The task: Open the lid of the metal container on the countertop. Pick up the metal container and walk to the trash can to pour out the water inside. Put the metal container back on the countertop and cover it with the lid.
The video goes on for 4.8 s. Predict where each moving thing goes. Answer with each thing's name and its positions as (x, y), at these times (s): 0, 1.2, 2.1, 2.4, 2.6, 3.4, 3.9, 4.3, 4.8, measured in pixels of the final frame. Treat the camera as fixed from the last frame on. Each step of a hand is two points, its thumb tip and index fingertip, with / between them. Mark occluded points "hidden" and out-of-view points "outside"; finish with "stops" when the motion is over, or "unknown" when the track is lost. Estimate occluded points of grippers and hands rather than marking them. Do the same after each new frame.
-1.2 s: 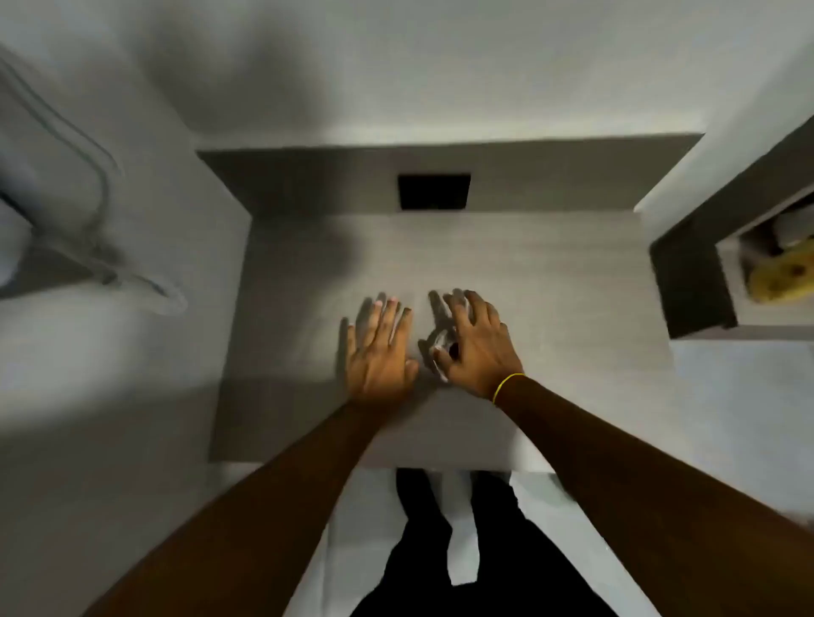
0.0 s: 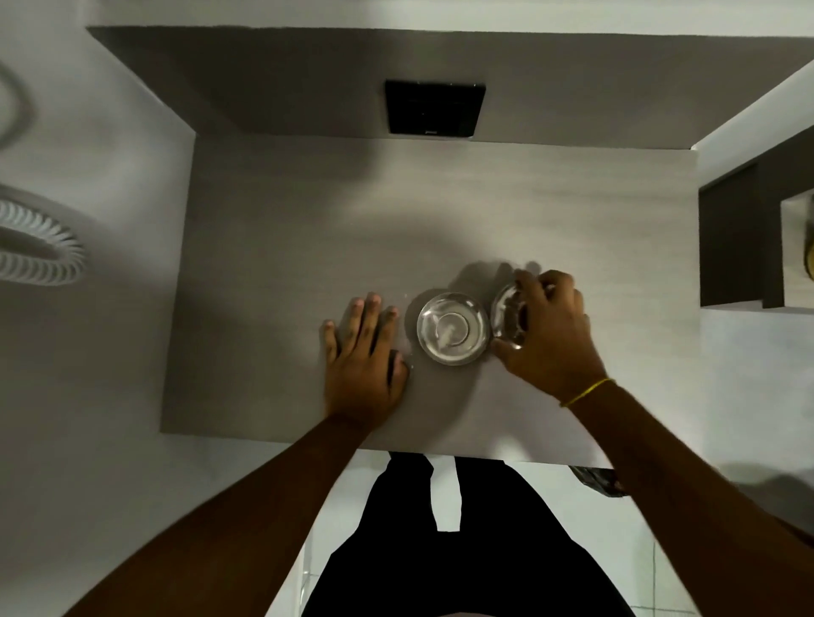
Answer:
round steel lid with center hole: (524, 317) (555, 327) stops
round steel container bowl: (453, 328) (537, 315) (739, 494) (666, 462) (645, 457) (636, 451) (668, 475) (770, 469) (518, 350)
left hand: (396, 352)/(384, 308) (460, 320)/(457, 279) (663, 432)/(704, 401) (665, 434)/(695, 401) (674, 435)/(701, 404) (680, 438)/(701, 403) (667, 432)/(698, 400) (689, 431)/(732, 382) (470, 358)/(464, 300)
right hand: (492, 346)/(517, 275) (563, 346)/(569, 306) (722, 508)/(795, 501) (656, 479)/(687, 450) (637, 474)/(661, 441) (635, 474)/(641, 439) (674, 494)/(680, 486) (790, 505)/outside (563, 357)/(556, 349)

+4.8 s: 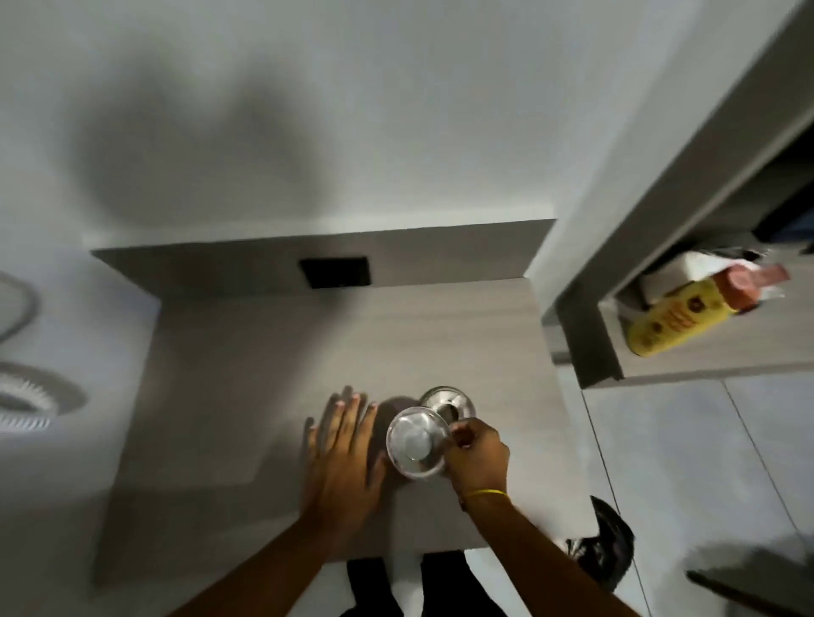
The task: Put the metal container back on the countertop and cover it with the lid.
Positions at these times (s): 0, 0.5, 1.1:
round steel container bowl: (418, 441) (359, 430) (361, 429)
left hand: (378, 454)/(369, 406) (333, 463)/(312, 430) (334, 461)/(312, 427)
right hand: (449, 441)/(444, 434) (385, 432)/(385, 425) (421, 444)/(430, 391)

